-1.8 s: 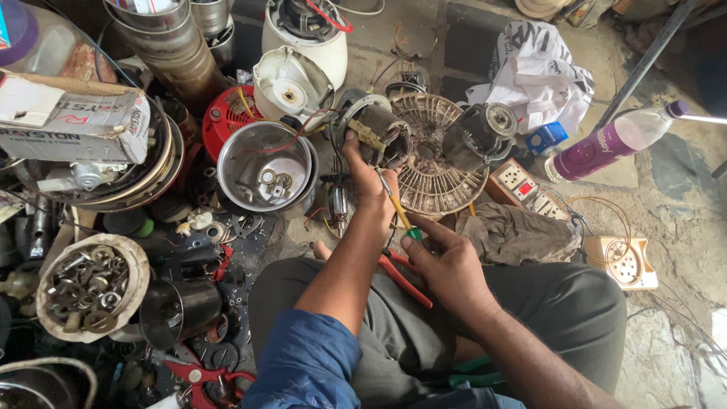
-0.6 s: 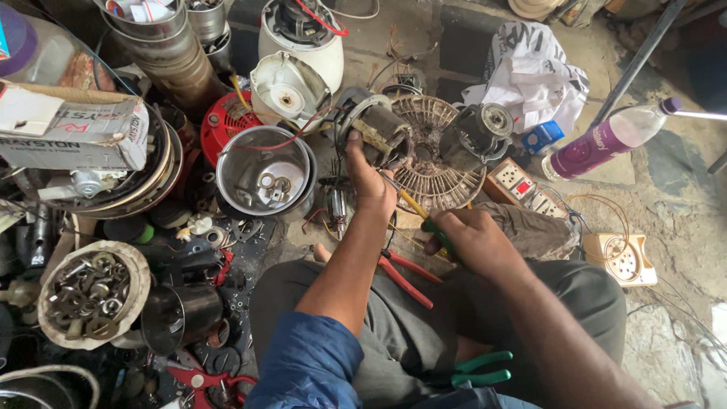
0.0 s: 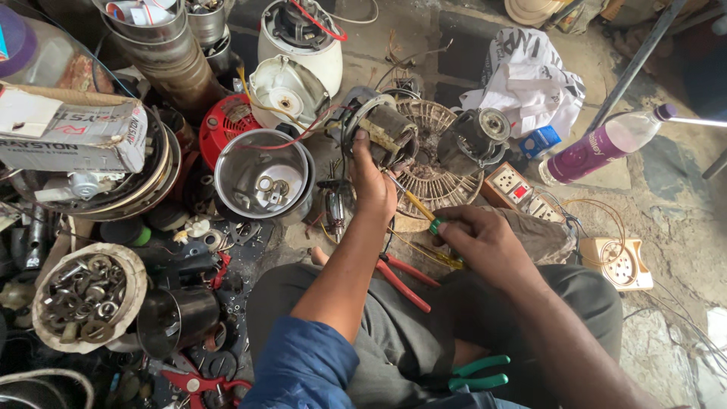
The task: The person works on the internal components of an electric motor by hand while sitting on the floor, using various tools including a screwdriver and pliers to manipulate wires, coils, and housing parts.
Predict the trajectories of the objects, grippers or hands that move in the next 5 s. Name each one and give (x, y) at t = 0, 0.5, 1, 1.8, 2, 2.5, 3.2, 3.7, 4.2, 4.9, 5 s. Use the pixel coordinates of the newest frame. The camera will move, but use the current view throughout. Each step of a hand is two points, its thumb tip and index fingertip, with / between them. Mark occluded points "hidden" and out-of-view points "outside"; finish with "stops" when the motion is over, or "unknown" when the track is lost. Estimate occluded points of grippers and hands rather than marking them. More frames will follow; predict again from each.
green-handled screwdriver with yellow shaft: (433, 222) (437, 222) (436, 220) (434, 219) (431, 220) (424, 221) (413, 233) (405, 237) (417, 233) stops
left hand: (359, 136)/(369, 124) (361, 137)/(363, 125) (359, 139)/(361, 127) (358, 139)/(361, 126) (354, 140)/(360, 127) (364, 142)/(363, 138) (344, 140)/(367, 123) (338, 139)/(365, 124) (350, 140)/(371, 124) (352, 142)/(363, 130) (350, 140)/(364, 126)
right hand: (443, 229)/(439, 218) (447, 223)/(444, 220) (433, 229)/(446, 216) (434, 235)/(443, 216) (429, 233)/(442, 210) (424, 232)/(426, 208) (424, 247)/(416, 220) (422, 242)/(405, 225) (418, 244)/(421, 226) (421, 242)/(429, 219) (431, 230)/(412, 243)

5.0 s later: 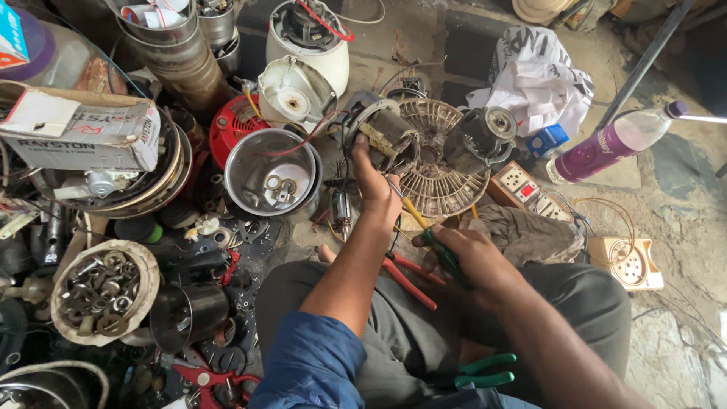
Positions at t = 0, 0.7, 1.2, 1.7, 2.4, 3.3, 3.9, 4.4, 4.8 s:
right hand: (436, 228)/(417, 242) (442, 235)/(442, 231) (432, 238)/(439, 229) (427, 238)/(440, 226) (422, 251)/(423, 226) (431, 240)/(435, 217) (425, 241)/(427, 214) (426, 230)/(426, 207) (425, 240)/(425, 210)

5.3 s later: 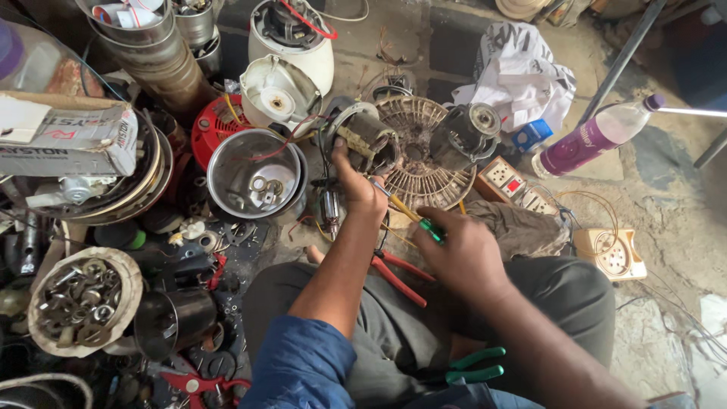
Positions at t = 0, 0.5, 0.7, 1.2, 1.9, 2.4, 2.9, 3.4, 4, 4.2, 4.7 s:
electric motor stator with housing and wires: (361, 133) (362, 130) (362, 128) (362, 128) (364, 131) (365, 132) (372, 133) (373, 132) (376, 129) (360, 121) (347, 114)
green-handled screwdriver with yellow shaft: (420, 222) (422, 220) (414, 226) (420, 224) (422, 225) (422, 226) (426, 227) (417, 194) (425, 196) (460, 211) (465, 224)
left hand: (336, 143)/(354, 129) (337, 143)/(351, 128) (337, 140)/(352, 124) (339, 141)/(352, 127) (341, 142)/(355, 129) (343, 144)/(355, 132) (352, 143)/(360, 133) (350, 140)/(367, 132) (352, 135)/(364, 127) (337, 128)/(349, 116) (327, 122)/(344, 111)
right hand: (419, 228)/(424, 214) (418, 229)/(434, 220) (420, 228)/(418, 239) (423, 221)/(420, 232) (431, 219)/(433, 224) (427, 231)/(423, 228) (418, 228)/(435, 224) (390, 176)/(393, 179) (398, 183)/(403, 183) (435, 195)/(439, 193) (440, 212)/(441, 210)

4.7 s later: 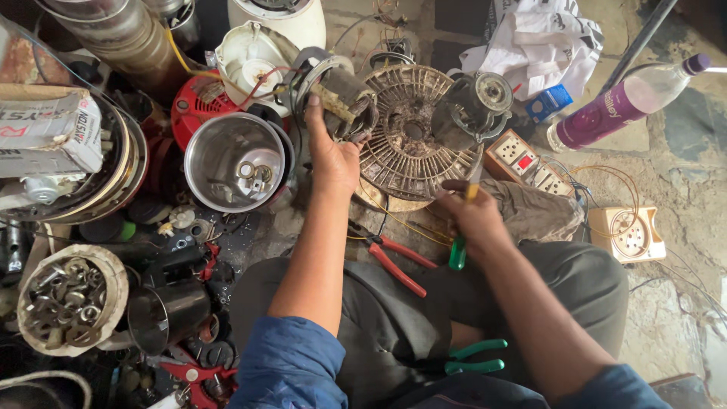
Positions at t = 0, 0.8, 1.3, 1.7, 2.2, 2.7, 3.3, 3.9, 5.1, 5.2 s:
electric motor stator with housing and wires: (334, 91) (352, 108) (348, 100) (345, 100) (356, 101) (353, 101) (366, 100) stops
green-handled screwdriver with yellow shaft: (468, 207) (425, 176) (408, 174) (408, 177) (411, 174) (417, 178) (440, 175) (440, 179) (447, 170) (448, 180)
left hand: (311, 101)/(331, 87) (305, 105)/(366, 89) (308, 102)/(347, 87) (307, 102)/(346, 84) (319, 103)/(361, 89) (315, 103)/(358, 89) (343, 101)/(372, 95) (346, 102)/(375, 97) (354, 108)/(367, 93) (357, 108)/(366, 94)
right hand: (441, 194)/(443, 192) (424, 197)/(427, 161) (415, 186)/(409, 156) (424, 183)/(407, 160) (427, 179)/(410, 156) (433, 184)/(416, 162) (449, 171)/(434, 174) (451, 177)/(442, 171) (432, 160)/(441, 162) (435, 152)/(430, 166)

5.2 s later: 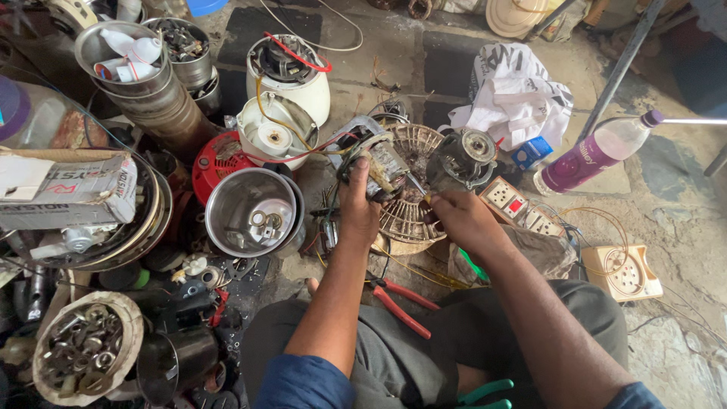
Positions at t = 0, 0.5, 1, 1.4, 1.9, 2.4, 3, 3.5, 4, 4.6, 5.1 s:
electric motor stator with housing and wires: (373, 158) (370, 156) (385, 167) (380, 169) (385, 166) (386, 165) (385, 165) (378, 170) stops
green-handled screwdriver with yellow shaft: (445, 223) (449, 204) (446, 221) (436, 221) (442, 228) (435, 224) (430, 219) (420, 222) stops
left hand: (361, 163)/(368, 150) (366, 167)/(374, 159) (374, 171)/(378, 156) (349, 172)/(385, 159) (355, 165)/(391, 156) (360, 165)/(388, 156) (346, 166)/(384, 152) (337, 164)/(379, 151) (346, 170)/(380, 155) stops
right hand: (432, 198)/(429, 211) (435, 201)/(444, 191) (425, 181)/(422, 190) (425, 180)/(421, 189) (433, 179)/(429, 194) (432, 179)/(428, 191) (430, 175)/(426, 186) (422, 178)/(418, 188) (422, 177)/(417, 188) (417, 169)/(415, 184) (420, 175)/(415, 188)

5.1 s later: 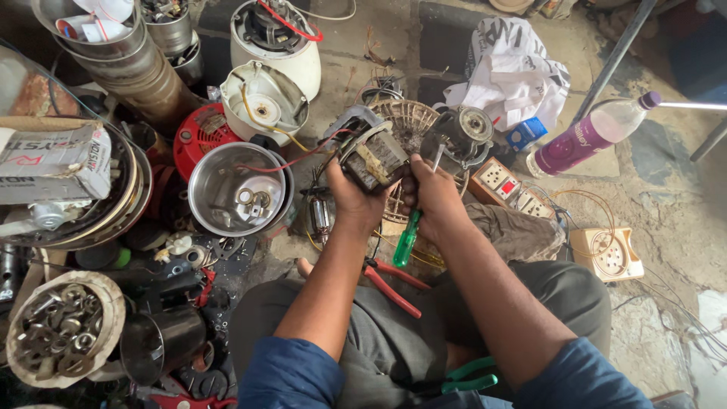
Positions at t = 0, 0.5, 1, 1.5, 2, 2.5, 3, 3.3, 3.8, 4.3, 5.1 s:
green-handled screwdriver with yellow shaft: (417, 208) (414, 208) (417, 204) (418, 206) (418, 205) (417, 206) (421, 205) (419, 205) (422, 210) (421, 212) (437, 199)
left hand: (337, 150)/(370, 134) (335, 150)/(365, 134) (335, 148)/(371, 132) (332, 149)/(367, 132) (335, 148)/(370, 132) (336, 148)/(370, 133) (334, 149)/(366, 131) (331, 150)/(365, 132) (335, 148)/(371, 131) (336, 149)/(369, 133) (321, 146)/(352, 133)
right hand: (416, 158)/(410, 171) (411, 160)/(409, 169) (415, 159)/(411, 167) (414, 158)/(406, 172) (411, 158)/(411, 170) (413, 157)/(410, 165) (418, 156)/(414, 169) (410, 163)/(416, 166) (415, 160)/(408, 173) (413, 164)/(408, 176) (408, 175)/(415, 160)

